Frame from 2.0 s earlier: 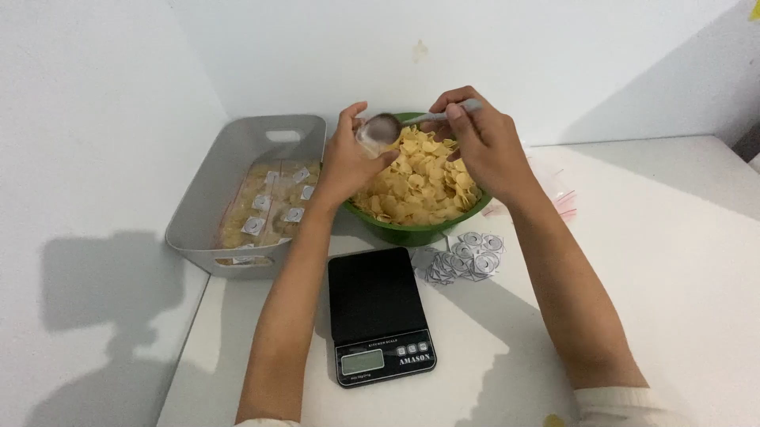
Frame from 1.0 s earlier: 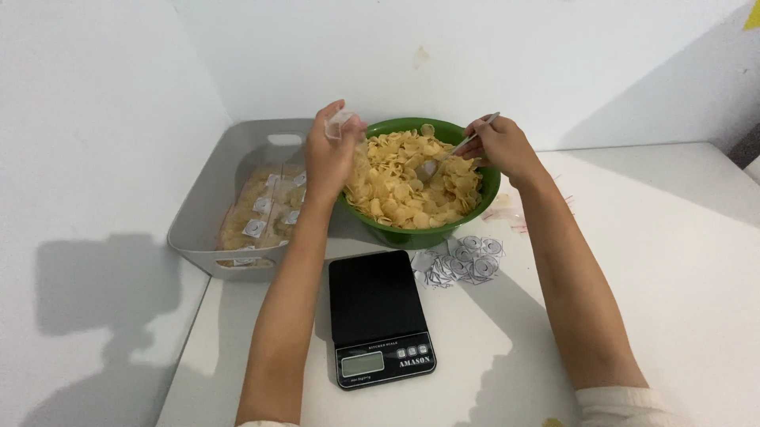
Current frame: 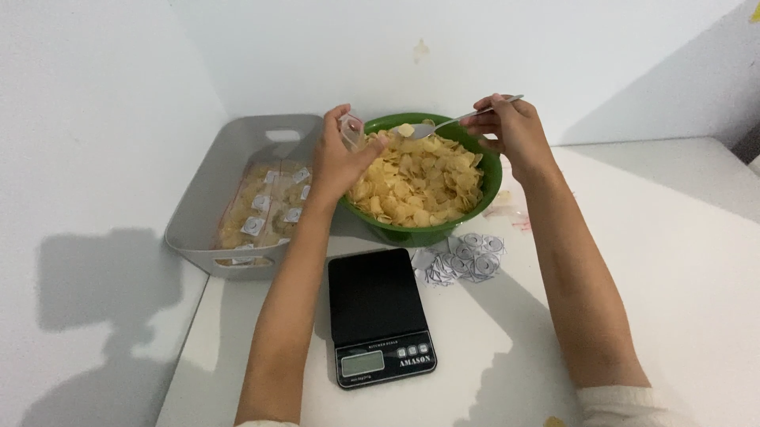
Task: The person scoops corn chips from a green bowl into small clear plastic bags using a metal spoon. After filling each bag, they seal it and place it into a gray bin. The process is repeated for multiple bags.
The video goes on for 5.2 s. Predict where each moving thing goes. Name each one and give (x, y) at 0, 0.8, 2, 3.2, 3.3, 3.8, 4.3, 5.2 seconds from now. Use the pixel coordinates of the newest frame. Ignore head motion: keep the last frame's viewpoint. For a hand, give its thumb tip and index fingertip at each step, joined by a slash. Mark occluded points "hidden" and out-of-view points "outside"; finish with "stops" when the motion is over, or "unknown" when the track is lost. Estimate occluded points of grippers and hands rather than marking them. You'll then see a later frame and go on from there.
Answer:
metal spoon: (456, 119) (421, 111) (455, 134) (445, 146) (444, 144) (444, 135) (445, 126) (439, 102)
left hand: (388, 139)/(347, 109) (399, 155)/(358, 107) (389, 142)/(357, 120) stops
right hand: (495, 98)/(472, 108) (465, 88)/(442, 102) (488, 111)/(467, 120) (463, 125)/(451, 137) (461, 121)/(448, 137) (466, 114)/(457, 127) (478, 105)/(465, 115) (481, 79)/(462, 94)

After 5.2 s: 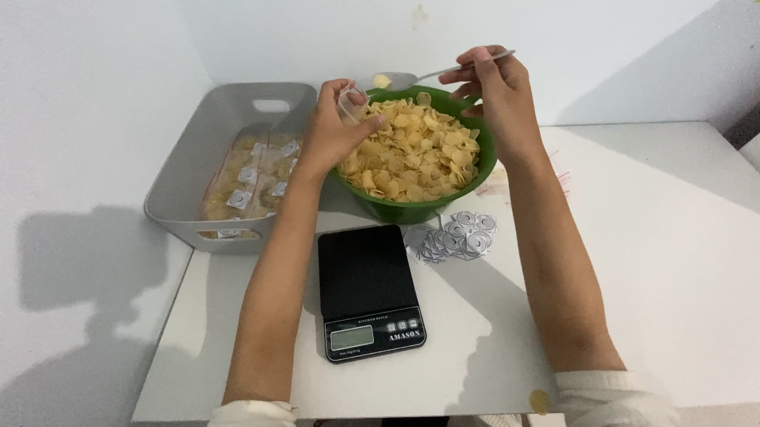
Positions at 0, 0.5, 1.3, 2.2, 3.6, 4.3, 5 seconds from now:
metal spoon: (437, 72) (445, 75) (469, 84) (439, 116) (444, 130) (446, 114) (446, 113)
small clear plastic bag: (353, 109) (351, 109) (353, 109) (317, 100) (339, 106) stops
left hand: (383, 116)/(352, 85) (384, 116)/(352, 88) (382, 114)/(355, 89) (332, 71)/(306, 56) (370, 102)/(339, 83) (375, 108)/(340, 82) (369, 104)/(337, 79)
right hand: (482, 48)/(461, 64) (468, 61)/(455, 65) (482, 76)/(470, 78) (428, 121)/(425, 120) (459, 135)/(452, 123) (466, 89)/(452, 105) (467, 76)/(449, 107)

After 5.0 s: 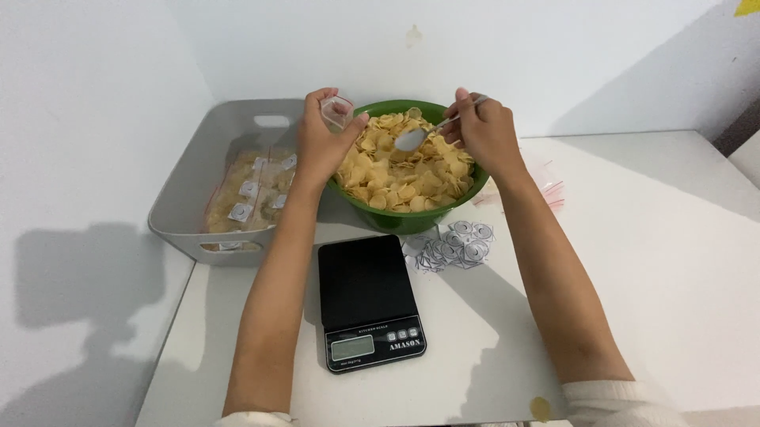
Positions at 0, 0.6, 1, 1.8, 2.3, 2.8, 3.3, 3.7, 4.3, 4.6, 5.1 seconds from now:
metal spoon: (441, 125) (434, 124) (424, 89) (451, 128) (439, 121) (417, 97) (448, 85) (444, 133) (443, 111) (444, 99) (404, 91)
left hand: (366, 118)/(335, 93) (373, 121)/(339, 96) (380, 130)/(345, 92) (379, 126)/(348, 97) (378, 129)/(347, 99) (381, 131)/(348, 97) (376, 126)/(350, 102) (376, 129)/(349, 104) (378, 129)/(350, 102) (376, 128)/(350, 102) (382, 129)/(348, 98)
right hand: (459, 90)/(443, 119) (459, 99)/(438, 115) (464, 61)/(439, 87) (460, 103)/(451, 124) (470, 99)/(449, 112) (450, 80)/(432, 96) (472, 76)/(453, 87) (456, 116)/(436, 129) (477, 92)/(453, 102) (486, 69)/(460, 91) (428, 95)/(411, 93)

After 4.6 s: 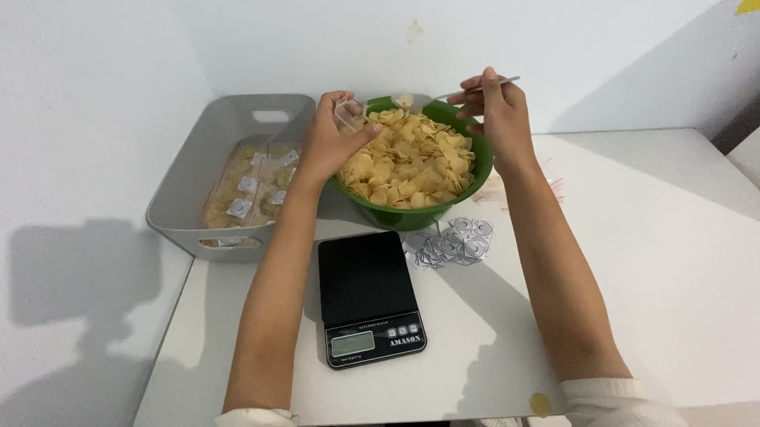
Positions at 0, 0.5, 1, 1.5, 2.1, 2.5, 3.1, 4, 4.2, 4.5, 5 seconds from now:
metal spoon: (448, 96) (408, 87) (443, 146) (470, 133) (440, 139) (468, 126) (447, 117) (444, 125) (447, 124) (452, 108) (400, 106)
right hand: (491, 66)/(464, 89) (434, 92)/(416, 90) (451, 104)/(446, 131) (480, 83)/(469, 116) (459, 107)/(441, 127) (487, 83)/(471, 112) (476, 93)/(455, 106) (457, 101)/(444, 120) (466, 108)/(449, 118) (483, 90)/(462, 98) (427, 100)/(411, 105)

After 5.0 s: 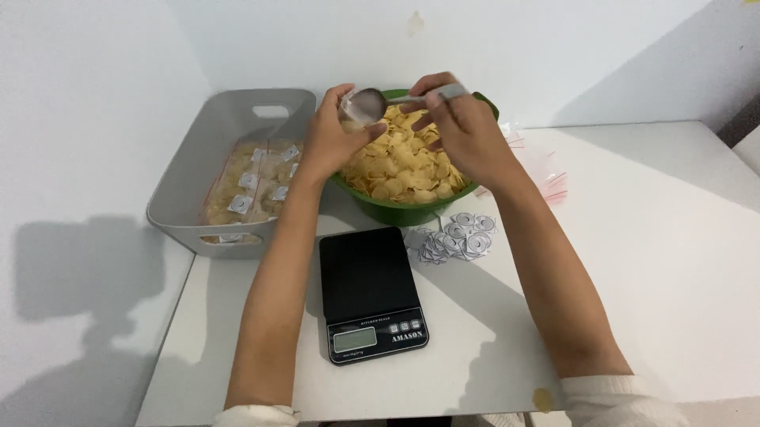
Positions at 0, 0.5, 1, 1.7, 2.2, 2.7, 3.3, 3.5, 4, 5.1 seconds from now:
metal spoon: (401, 100) (441, 132) (441, 116) (452, 99) (404, 92) (448, 120) (436, 119) (434, 116) (396, 102) (443, 113)
right hand: (429, 93)/(412, 99) (456, 104)/(440, 123) (469, 94)/(448, 104) (485, 79)/(464, 89) (426, 84)/(412, 91) (462, 100)/(447, 113) (456, 103)/(440, 110) (454, 103)/(437, 110) (411, 93)/(407, 98) (465, 93)/(450, 103)

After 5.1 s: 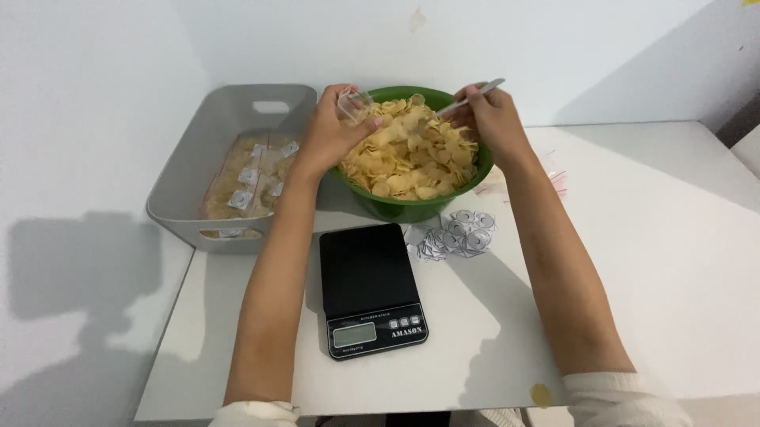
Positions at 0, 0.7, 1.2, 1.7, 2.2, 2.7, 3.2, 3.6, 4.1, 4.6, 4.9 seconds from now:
metal spoon: (446, 109) (452, 80) (433, 73) (455, 84) (426, 120) (377, 139) (435, 113) (408, 134) (473, 116) (449, 116) (453, 103)
small clear plastic bag: (353, 110) (354, 110) (353, 108) (348, 112) (310, 109) (317, 110) (351, 133) (352, 132) (351, 123) (356, 115) (354, 118)
left hand: (379, 121)/(355, 92) (382, 119)/(354, 88) (383, 123)/(346, 77) (378, 116)/(357, 93) (318, 63)/(296, 51) (326, 65)/(306, 51) (377, 105)/(352, 93) (378, 120)/(346, 102) (379, 126)/(342, 103) (391, 116)/(351, 106) (386, 128)/(353, 112)
right hand: (469, 89)/(454, 99) (497, 61)/(477, 74) (473, 56)/(454, 67) (476, 62)/(468, 73) (439, 95)/(425, 117) (393, 112)/(382, 134) (452, 82)/(437, 102) (417, 95)/(412, 120) (483, 70)/(475, 106) (475, 92)/(454, 106) (480, 74)/(461, 95)

